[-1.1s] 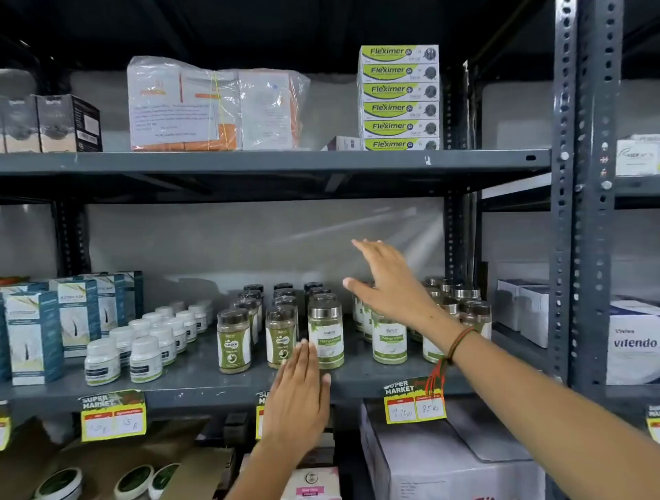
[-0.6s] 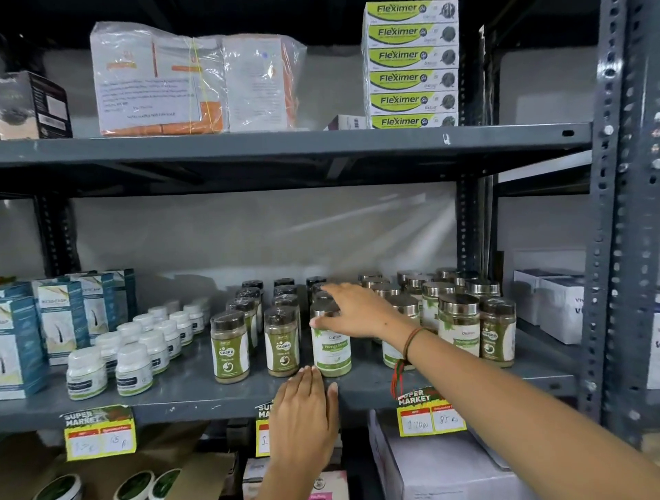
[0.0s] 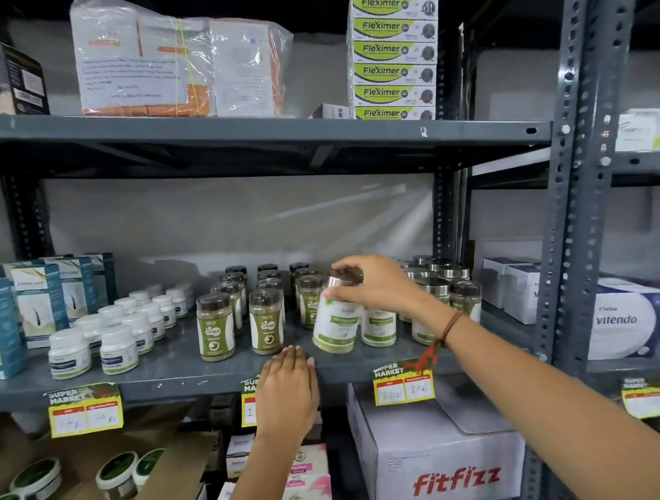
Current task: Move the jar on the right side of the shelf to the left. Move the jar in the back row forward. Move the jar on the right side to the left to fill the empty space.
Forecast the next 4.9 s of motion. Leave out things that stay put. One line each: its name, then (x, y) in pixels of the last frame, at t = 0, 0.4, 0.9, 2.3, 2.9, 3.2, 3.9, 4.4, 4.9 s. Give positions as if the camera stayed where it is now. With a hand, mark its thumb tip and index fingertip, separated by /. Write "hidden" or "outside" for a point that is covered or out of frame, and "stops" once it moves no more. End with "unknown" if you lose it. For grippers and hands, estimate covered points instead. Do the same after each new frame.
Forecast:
silver-lidded jar with white and green label: (337, 314) (466, 319) (507, 312) (494, 311) (494, 311) (494, 311) (494, 311) (494, 311) (505, 312)
dark-lidded jar with olive green label: (465, 306) (465, 306) (465, 306) (464, 280) (344, 261) (319, 306) (317, 316) stops
left hand: (309, 364)/(301, 352) (309, 369)/(300, 366) (309, 366)/(299, 367) (310, 368)/(297, 366) (310, 367)/(299, 362) (309, 366)/(300, 361) (309, 365)/(301, 356) (310, 368)/(298, 361) (313, 368)/(299, 365)
right hand: (322, 293)/(331, 267) (439, 299)/(439, 274) (486, 300)/(486, 277) (458, 279)/(457, 251) (343, 260)/(340, 229) (317, 303)/(310, 276) (315, 305)/(306, 272) (421, 263)/(421, 247) (474, 289)/(495, 282)

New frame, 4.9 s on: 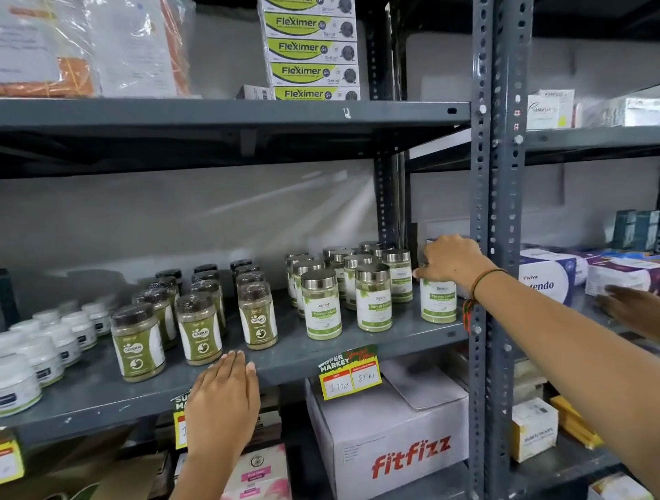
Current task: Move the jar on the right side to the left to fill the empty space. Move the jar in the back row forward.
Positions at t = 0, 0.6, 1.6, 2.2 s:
silver-lidded jar with white and green label: (438, 292) (420, 289) stops
left hand: (251, 372)/(239, 371) (252, 372)/(238, 372) (250, 372)/(240, 364) (251, 367)/(242, 356)
right hand: (412, 271)/(432, 262) (398, 276)/(405, 256) (259, 295)/(258, 263) (245, 313)/(244, 282)

